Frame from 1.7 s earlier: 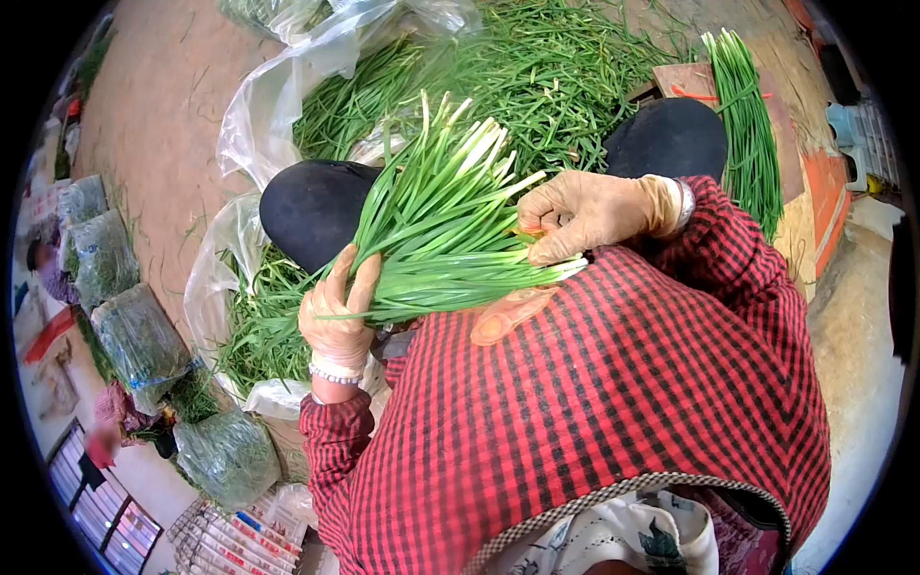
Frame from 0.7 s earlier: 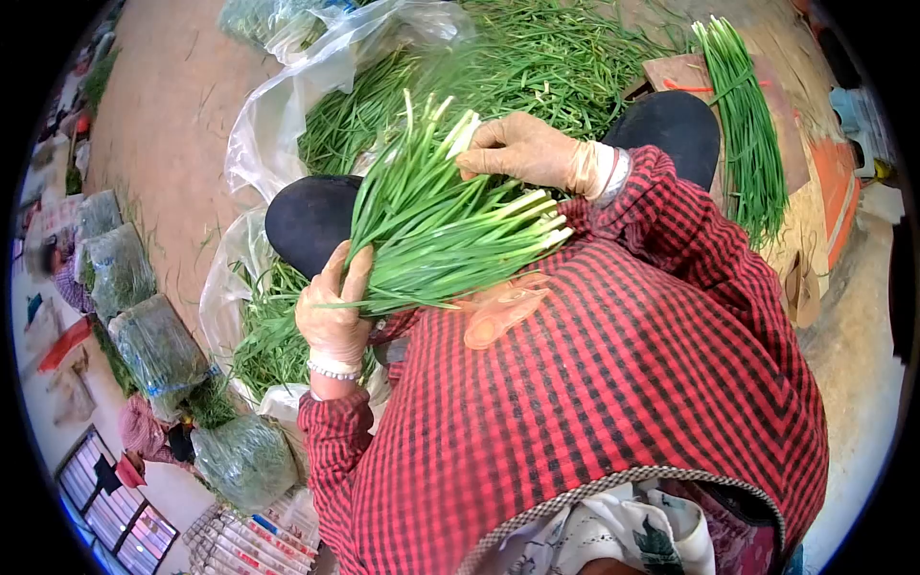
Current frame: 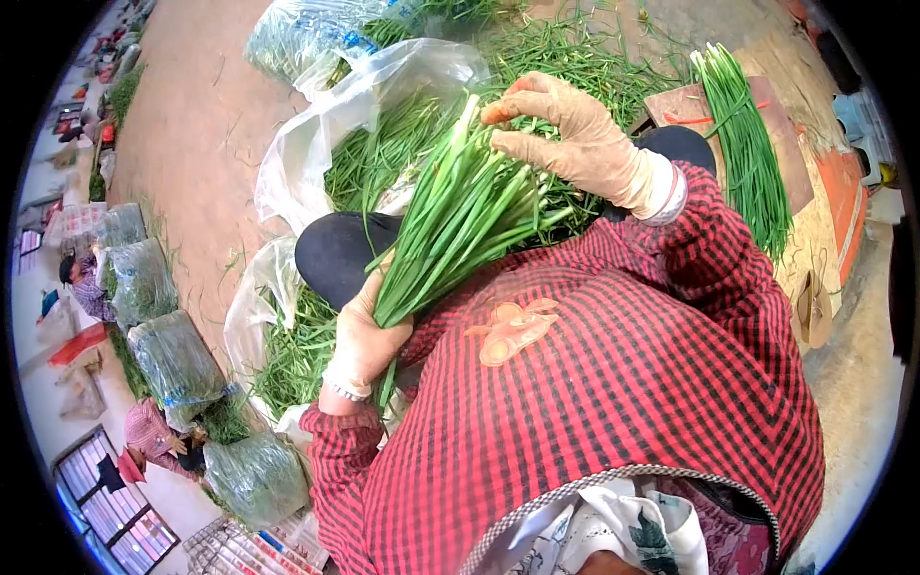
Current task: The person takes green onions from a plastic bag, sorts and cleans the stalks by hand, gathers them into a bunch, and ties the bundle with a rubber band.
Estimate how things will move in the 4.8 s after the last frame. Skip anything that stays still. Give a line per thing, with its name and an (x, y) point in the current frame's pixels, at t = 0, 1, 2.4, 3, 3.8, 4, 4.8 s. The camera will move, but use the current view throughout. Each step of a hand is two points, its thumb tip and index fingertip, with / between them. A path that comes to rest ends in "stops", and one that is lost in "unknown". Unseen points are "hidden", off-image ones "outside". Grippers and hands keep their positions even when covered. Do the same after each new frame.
thick bunch of green onions: (453, 230) (442, 214) (394, 165) (529, 87) (460, 197) (454, 199) (488, 218)
left hand: (409, 313)/(395, 257) (426, 316)/(419, 272) (420, 269)/(418, 230) (543, 213)/(535, 142) (332, 160)/(412, 62) (335, 170)/(415, 76) (368, 140)/(398, 88)
right hand: (504, 152)/(490, 118) (503, 139)/(503, 122) (510, 155)/(473, 174) (526, 74)/(484, 66) (484, 198)/(456, 216) (492, 131)/(474, 114) (395, 185)/(347, 114)

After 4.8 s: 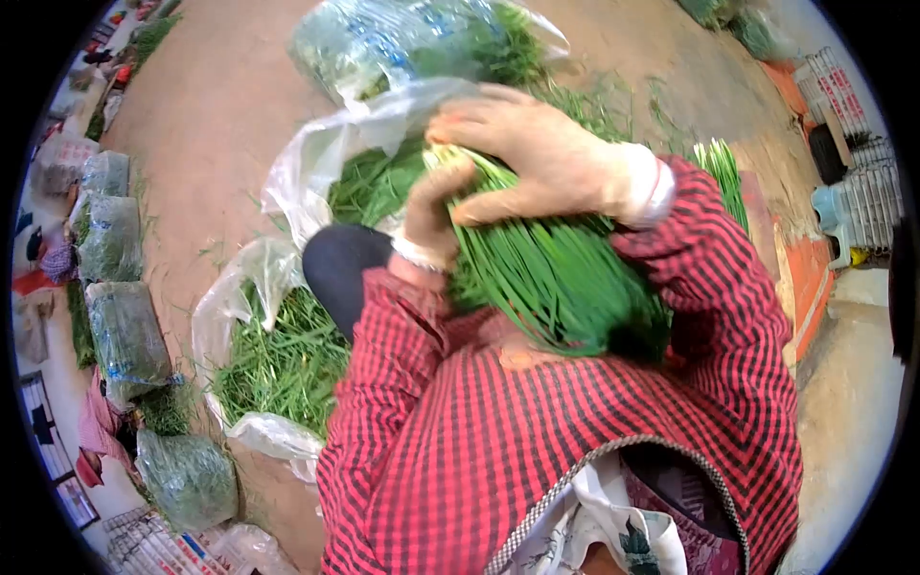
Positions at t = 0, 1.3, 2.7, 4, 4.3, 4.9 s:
thick bunch of green onions: (539, 259) (445, 201) (671, 220) (671, 217) (676, 202) (665, 213)
left hand: (454, 161)/(479, 123) (288, 169)/(289, 134) (498, 158)/(496, 148) (441, 181)/(434, 169) (464, 189)/(460, 172) (569, 215)/(562, 214)
right hand: (465, 209)/(437, 130) (501, 180)/(508, 178) (769, 195)/(753, 165) (783, 217)/(766, 189) (783, 224)/(766, 200) (774, 220)/(755, 196)

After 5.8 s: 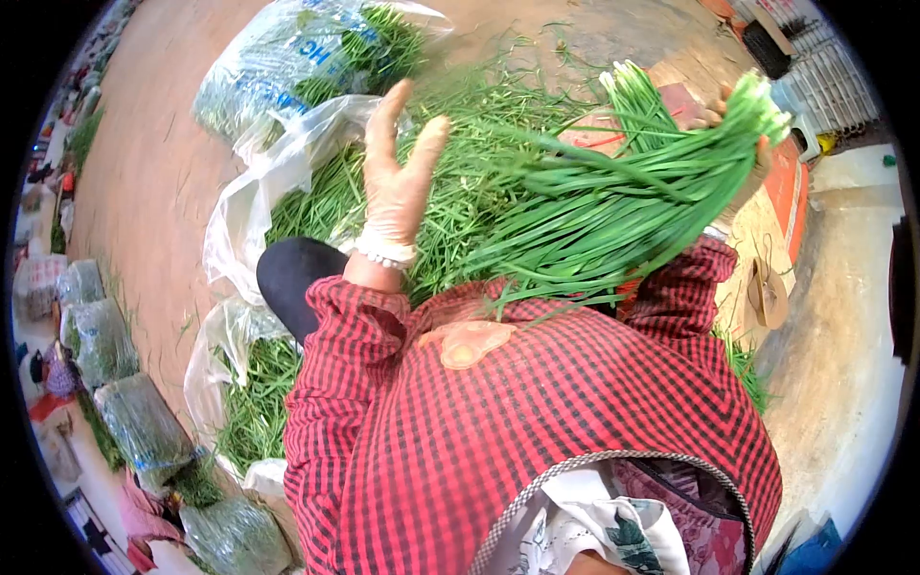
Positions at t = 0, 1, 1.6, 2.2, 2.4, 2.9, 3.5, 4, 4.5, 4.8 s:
thick bunch of green onions: (632, 201) (658, 126) (657, 120) (660, 117) (660, 117) (660, 117) (646, 102) (635, 101) (613, 109) (527, 67)
red tying band: (592, 131) (592, 131) (597, 158) (621, 162) (601, 147) (604, 133) (630, 134) (642, 129) (563, 175) (563, 175)
left hand: (443, 127)/(405, 89) (659, 144)/(639, 127) (615, 105)/(597, 108) (622, 107)/(624, 113) (620, 82)/(632, 98) (627, 86)/(635, 91) (635, 106)/(638, 110) (641, 102)/(644, 107) (496, 101)/(498, 97) (310, 201)/(313, 207)
right hand: (768, 148)/(729, 89) (639, 90)/(655, 67) (653, 69)/(668, 70) (673, 108)/(681, 112) (682, 100)/(691, 109) (675, 99)/(684, 106) (645, 71)/(642, 76) (638, 86)/(638, 87) (650, 101)/(648, 104) (590, 38)/(589, 29)

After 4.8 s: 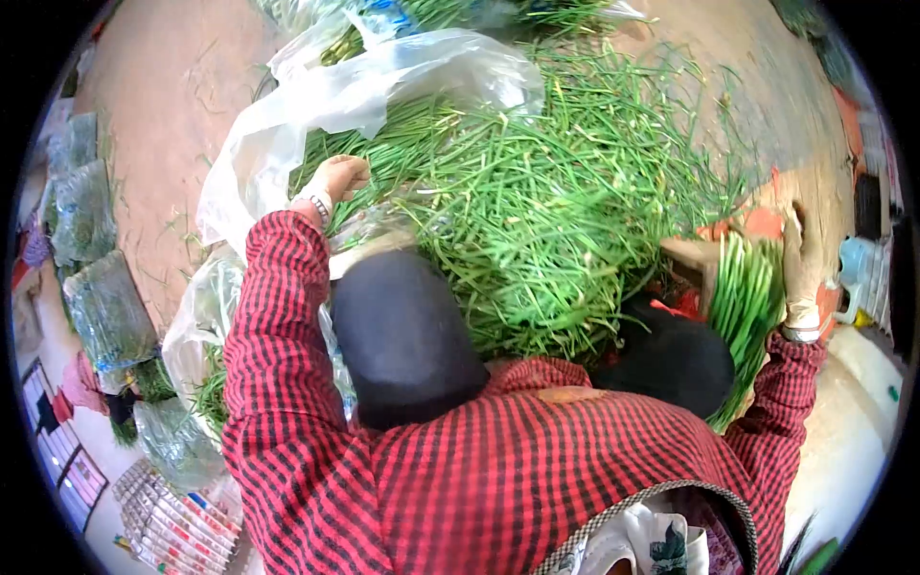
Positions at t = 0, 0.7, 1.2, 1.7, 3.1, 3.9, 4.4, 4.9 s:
loose bunch of green onions: hidden (392, 160) (387, 152) (370, 155) (328, 92) (652, 356) (643, 360) (654, 376)
clear plastic bag: (309, 108) (312, 90) (324, 79) (240, 166) stops
left hand: (368, 162)/(368, 164) (373, 122)/(357, 103) (389, 168)/(382, 139) (415, 157)/(407, 109) outside (663, 371)/(714, 382) (676, 383)/(724, 432) (678, 394)/(734, 416)
right hand: (791, 219)/(795, 202) (403, 50)/(402, 42) (420, 47)/(408, 35) (407, 133)/(413, 123) (325, 226)/(349, 55) (676, 434)/(686, 354) (700, 451)/(708, 396) (716, 470)/(726, 385)

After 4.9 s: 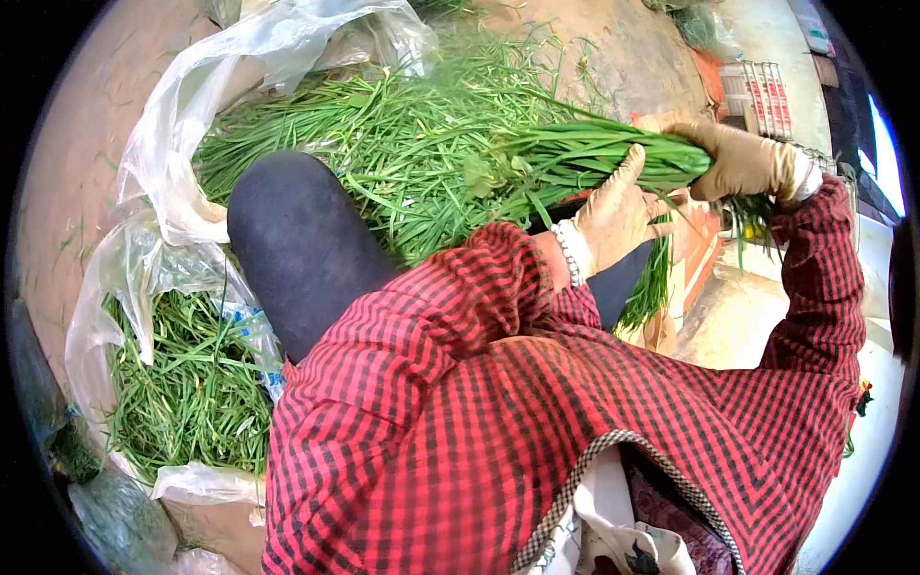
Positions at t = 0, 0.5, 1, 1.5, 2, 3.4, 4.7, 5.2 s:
loose bunch of green onions: (611, 158) (588, 110) (557, 133) (478, 209) (488, 297) (464, 301) (464, 285) (459, 295)
left hand: (636, 143)/(681, 165) (580, 115)/(621, 137) (580, 148)/(590, 164) (504, 312)/(503, 279) (486, 362)/(478, 324) (472, 388)/(456, 338) (453, 379)/(434, 334) (433, 403)/(411, 345)
right hand: (696, 200)/(662, 149) (648, 135)/(629, 97) (627, 203)/(585, 199) (600, 84)/(575, 90) (525, 303)/(511, 284) (510, 197)/(498, 175) (568, 167)/(549, 149) (616, 115)/(608, 105)

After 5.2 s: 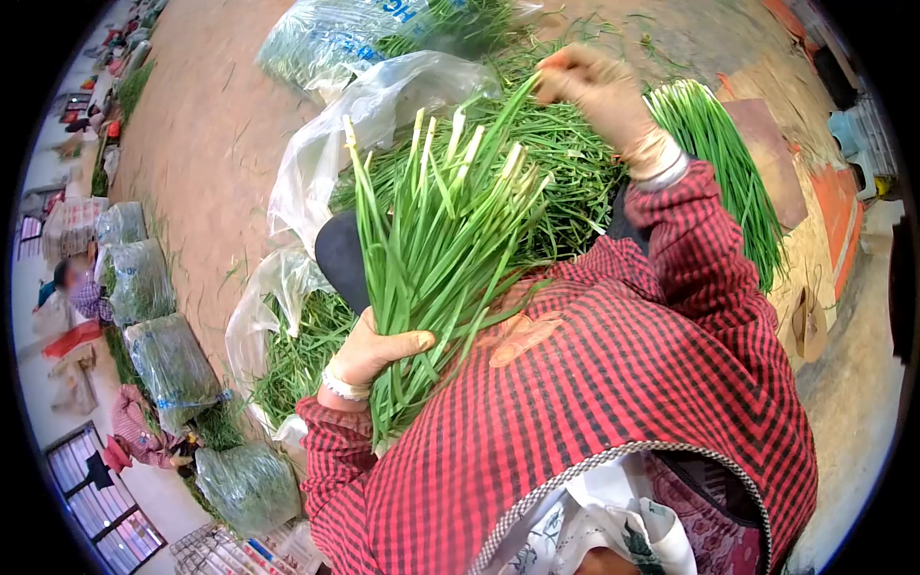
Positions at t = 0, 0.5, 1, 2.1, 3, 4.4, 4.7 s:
loose bunch of green onions: (431, 252) (437, 263) (433, 264) (456, 271) (446, 243) (451, 245) (454, 239)
left hand: (431, 338)/(432, 300) (437, 354)/(440, 316) (444, 336)/(446, 305) (449, 348)/(453, 321) (448, 326)/(453, 294) (455, 322)/(453, 291) (457, 318)/(453, 283)
right hand: (546, 75)/(539, 71) (472, 139)/(457, 158) (472, 199)/(480, 170) (514, 136)/(517, 137) (550, 77)/(547, 68) (491, 161)/(492, 145) (511, 116)/(506, 112)

